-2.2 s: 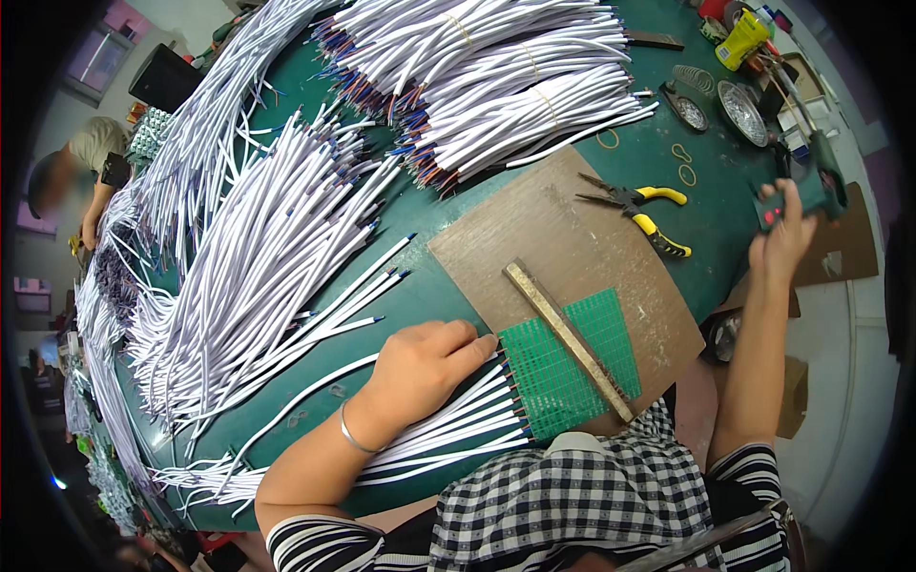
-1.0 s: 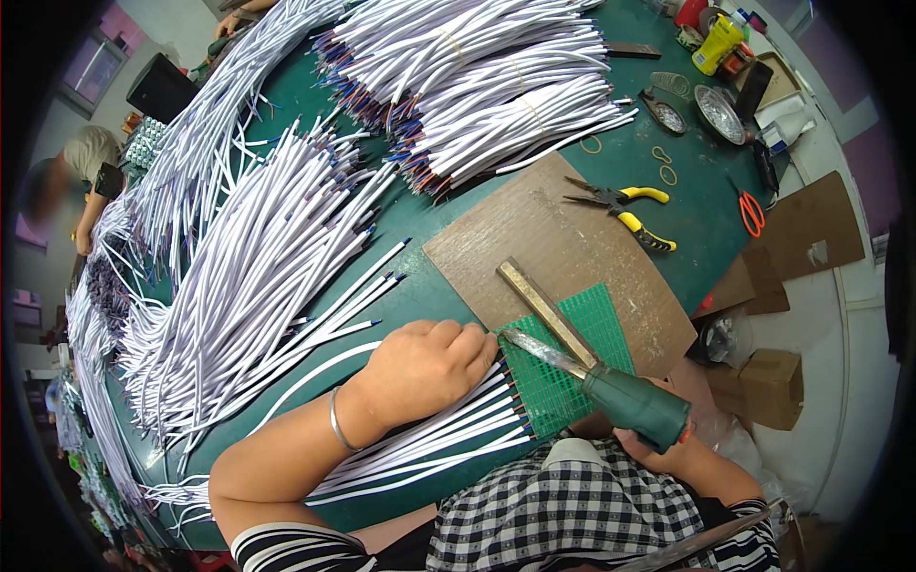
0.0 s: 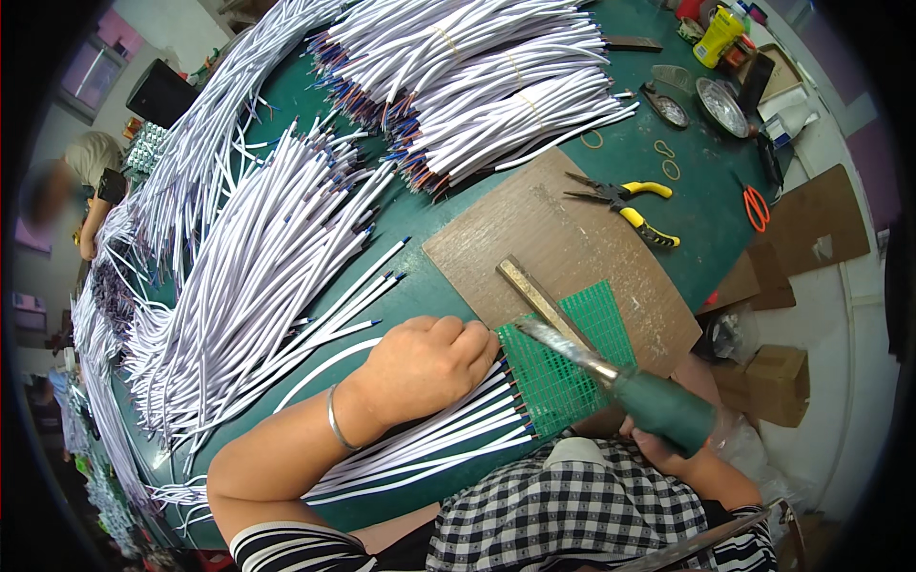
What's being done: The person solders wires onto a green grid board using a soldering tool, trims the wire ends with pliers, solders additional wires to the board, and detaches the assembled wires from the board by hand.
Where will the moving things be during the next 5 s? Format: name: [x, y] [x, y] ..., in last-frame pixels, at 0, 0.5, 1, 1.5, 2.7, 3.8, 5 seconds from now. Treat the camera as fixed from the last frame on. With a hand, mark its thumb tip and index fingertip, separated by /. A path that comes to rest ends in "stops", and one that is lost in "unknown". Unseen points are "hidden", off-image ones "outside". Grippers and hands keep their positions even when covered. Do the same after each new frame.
green soldering gun: [647, 399] [661, 410] [632, 416] [616, 414] [640, 425] [637, 429] [618, 429]
small bunch of white wires: [437, 432] [449, 434] [449, 433] [452, 433] stops
left hand: [468, 361]/[487, 338] [469, 377]/[492, 354] [465, 378]/[495, 352] [470, 380]/[494, 351] [474, 377]/[496, 350] [479, 382]/[496, 357] [481, 386]/[503, 362]
right hand: [621, 442]/[618, 409] [642, 436]/[629, 412] [610, 447]/[609, 423] [605, 445]/[605, 427] [605, 438]/[606, 412] [609, 450]/[609, 425] [599, 455]/[613, 414]

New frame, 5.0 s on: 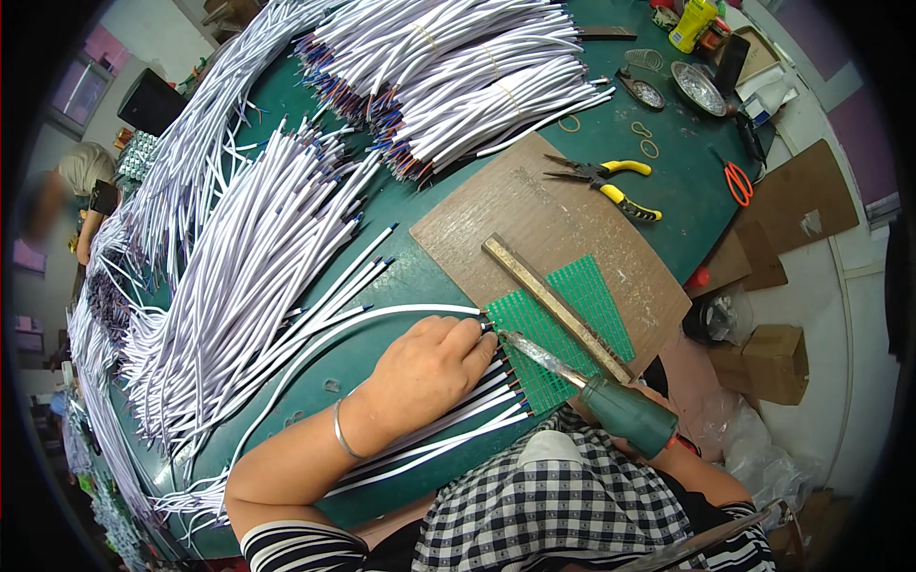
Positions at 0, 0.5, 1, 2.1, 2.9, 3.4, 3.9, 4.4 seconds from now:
green soldering gun: [615, 406] [617, 406] [648, 403] [622, 408] [627, 412] [643, 408] [635, 409] [625, 413]
small bunch of white wires: [451, 420] [451, 421] [467, 415] [389, 381] [384, 384] stops
left hand: [474, 365]/[495, 340] [473, 364]/[494, 338] [469, 380]/[491, 353] [478, 381]/[496, 353] [481, 383]/[496, 351] [477, 389]/[495, 358] [470, 392]/[494, 362] [482, 392]/[499, 362]
right hand: [598, 435]/[610, 391] [602, 431]/[610, 394] [613, 420]/[614, 395] [603, 439]/[613, 390] [605, 427]/[607, 400] [619, 429]/[619, 398] [613, 434]/[615, 400] [607, 433]/[612, 402]

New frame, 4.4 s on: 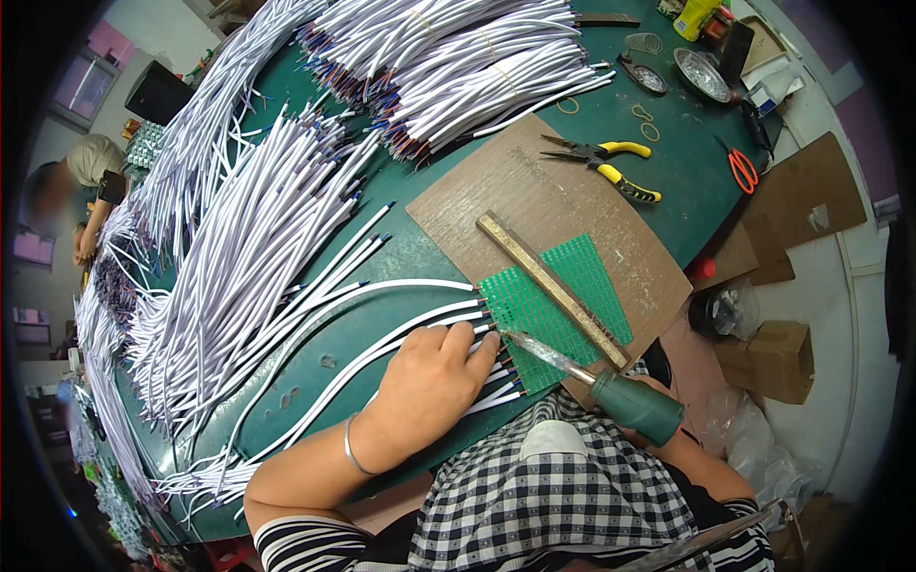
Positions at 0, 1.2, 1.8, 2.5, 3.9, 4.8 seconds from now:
green soldering gun: [623, 399] [633, 406] [624, 407] [646, 408] [625, 413] [654, 414]
small bunch of white wires: [372, 360] [375, 392] stops
left hand: [475, 371]/[492, 340] [469, 380]/[489, 351] [476, 382]/[496, 352] [482, 381]/[496, 350] [480, 387]/[502, 362] [477, 402]/[498, 379]
right hand: [605, 418]/[610, 387] [609, 424]/[615, 392] [605, 427]/[614, 390] [615, 426]/[622, 393] [609, 431]/[618, 396] [627, 435]/[633, 403]

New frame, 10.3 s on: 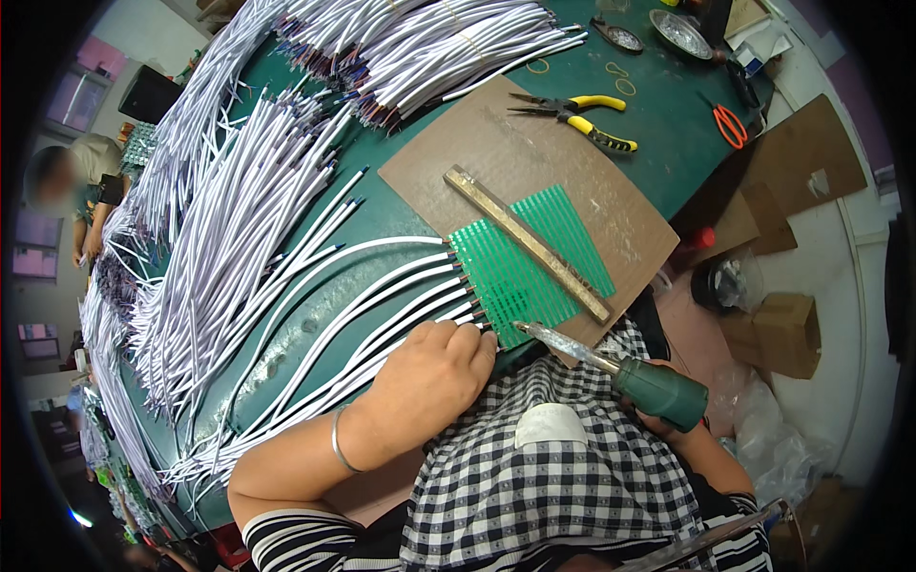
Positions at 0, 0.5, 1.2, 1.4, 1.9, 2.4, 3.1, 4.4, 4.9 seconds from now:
green soldering gun: [647, 386] [644, 393] [636, 393] [635, 394] [633, 398] [743, 228] [660, 69] [656, 60] [656, 60]
small bunch of white wires: [365, 359] [368, 357] [369, 357] [369, 358] [368, 358] [368, 349] [418, 334] [401, 352] [415, 343]
left hand: [468, 372]/[489, 338] [467, 382]/[495, 354] [474, 382]/[499, 349] [474, 382]/[498, 348] [474, 380]/[498, 349] [472, 382]/[498, 351] [429, 292]/[437, 229] [446, 257]/[429, 236] [454, 253]/[451, 250]
right hand: [624, 408]/[633, 367] [629, 420]/[632, 374] [623, 426]/[630, 370] [620, 426]/[628, 371] [619, 423]/[625, 375] [755, 273]/[732, 221] [678, 59]/[655, 62] [474, 246]/[474, 225] [471, 241]/[475, 228]

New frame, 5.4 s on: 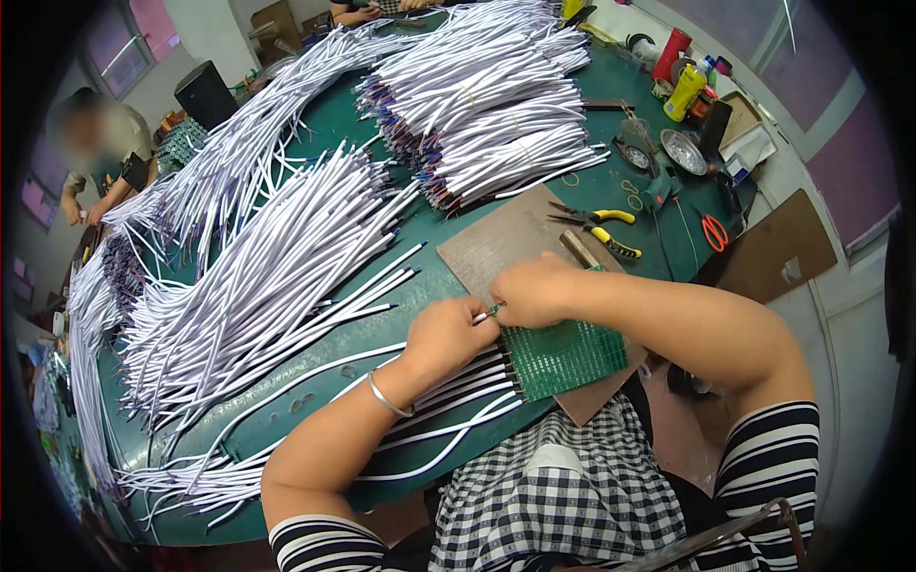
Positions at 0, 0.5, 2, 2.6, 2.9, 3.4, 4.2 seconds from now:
green grid circuit board: [563, 343] [564, 355] [572, 260] [586, 271] [586, 279] stops
small bunch of white wires: [447, 398] [450, 408] [447, 379] [468, 381] stops
left hand: [493, 324]/[482, 326] [503, 359]/[486, 347] [509, 307]/[510, 298] [537, 322]/[536, 308] [536, 324]/[538, 315] stops
right hand: [504, 319]/[513, 310] [515, 352]/[522, 345] [567, 361]/[563, 339] [547, 336]/[545, 311] [545, 344]/[548, 318] [547, 340]/[547, 322] [546, 341]/[544, 332]

